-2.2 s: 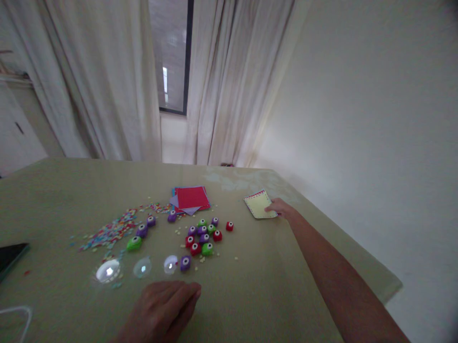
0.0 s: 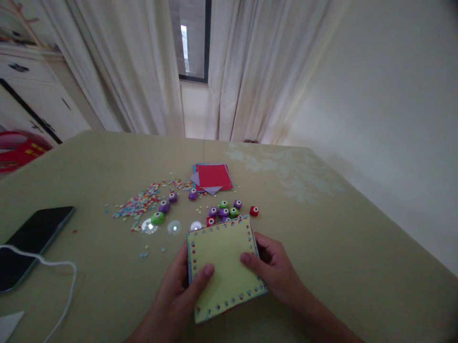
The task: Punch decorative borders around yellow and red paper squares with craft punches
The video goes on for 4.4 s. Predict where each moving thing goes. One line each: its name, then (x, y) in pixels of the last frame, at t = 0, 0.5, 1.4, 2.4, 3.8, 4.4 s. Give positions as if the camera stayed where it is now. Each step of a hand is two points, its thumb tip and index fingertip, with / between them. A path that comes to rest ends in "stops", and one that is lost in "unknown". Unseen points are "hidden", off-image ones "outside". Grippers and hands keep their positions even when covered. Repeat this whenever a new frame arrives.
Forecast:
stack of punched paper squares with yellow top sheet: (225, 267) (224, 270) (223, 289) (218, 262) (224, 264) (227, 255)
left hand: (211, 256)/(205, 239) (190, 253)/(194, 244) (206, 275)/(220, 256) (200, 267)/(206, 245) unknown
right hand: (241, 255)/(233, 245) (242, 247)/(232, 244) (229, 257)/(217, 254) (236, 252)/(231, 251) (225, 265)/(219, 258) (233, 257)/(228, 242)

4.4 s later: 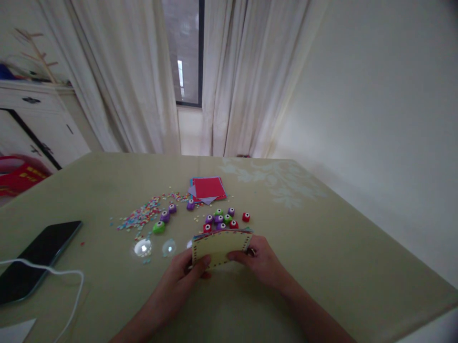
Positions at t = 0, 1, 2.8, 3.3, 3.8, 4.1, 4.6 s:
stack of punched paper squares with yellow top sheet: (221, 248) (228, 244) (277, 195) stops
purple craft punch: (203, 246) (203, 246) (202, 250) (204, 251) (203, 249) (201, 246) (185, 232)
left hand: (210, 253)/(216, 253) (209, 258)/(207, 268) (200, 254)/(208, 244) (201, 255)/(209, 246) (201, 253)/(210, 244) (199, 250)/(206, 241) (184, 235)/(189, 224)
right hand: (227, 255)/(223, 244) (241, 236)/(241, 239) unknown

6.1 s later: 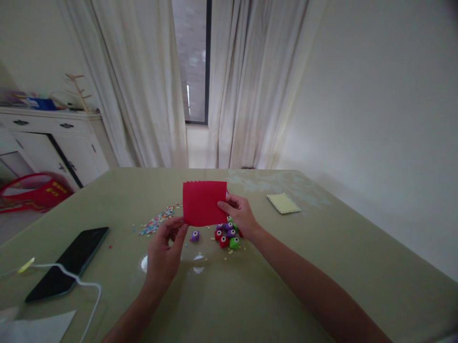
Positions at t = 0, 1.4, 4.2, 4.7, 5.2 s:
red paper square: (205, 203) (212, 215) (209, 224) (211, 225) (213, 227)
left hand: (187, 225)/(183, 219) (195, 238)/(190, 228) (197, 234)/(192, 232) (197, 234)/(194, 233) (199, 236)/(195, 236)

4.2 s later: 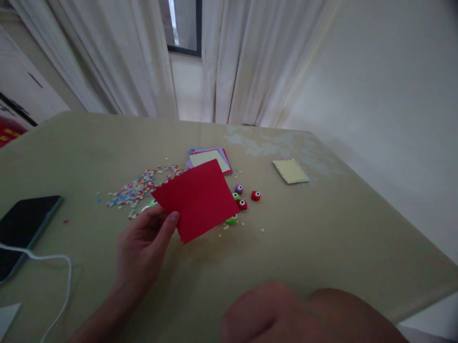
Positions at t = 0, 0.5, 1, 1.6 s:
red paper square: (198, 200) (202, 202) (204, 204) (207, 199)
left hand: (181, 214)/(175, 210) (182, 215)/(177, 212) (184, 216)/(179, 215) (185, 220)/(183, 215)

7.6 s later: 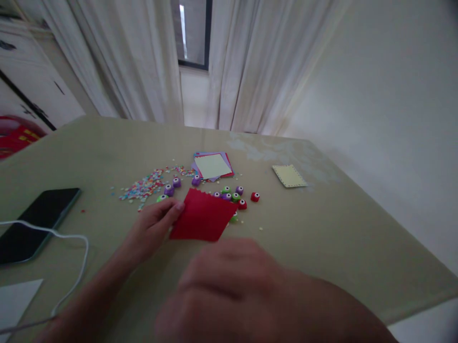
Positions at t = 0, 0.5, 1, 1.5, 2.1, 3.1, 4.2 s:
red paper square: (203, 216) (191, 270) (193, 265) (194, 262) (194, 262) (181, 196) (146, 179)
left hand: (186, 205)/(184, 219) (197, 225)/(194, 234) (196, 221)/(195, 229) (195, 220)/(194, 227) (195, 220)/(194, 225) (171, 195)/(157, 174) (135, 184)/(106, 169)
right hand: (193, 287)/(182, 291) (212, 232)/(212, 246) (216, 241)/(219, 245) (218, 241)/(224, 242) (219, 236)/(223, 246) (230, 224)/(228, 214) (215, 198)/(214, 191)

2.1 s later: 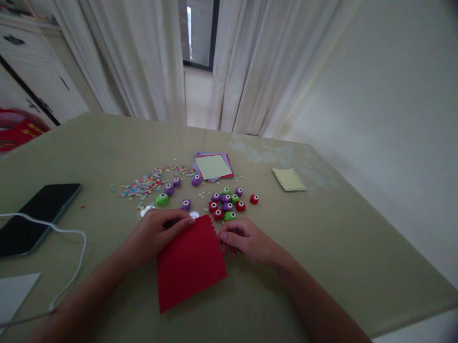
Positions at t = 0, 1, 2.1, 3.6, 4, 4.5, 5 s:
red paper square: (191, 262) (181, 195) (147, 178) (193, 194) (189, 188) (191, 195) (196, 192)
purple craft punch: (186, 205) (186, 205) (186, 205) (215, 225) (214, 216) (217, 221) (219, 224)
left hand: (193, 220)/(192, 226) (170, 194)/(158, 173) (136, 182)/(107, 166) (194, 209)/(189, 202) (196, 211)/(193, 212) (201, 214)/(196, 217) (200, 216)/(198, 225)
right hand: (217, 238)/(221, 247) (228, 225)/(227, 215) (214, 199)/(214, 192) (214, 217)/(209, 219) (214, 220)/(212, 216) (207, 235)/(212, 222) (205, 235)/(220, 225)

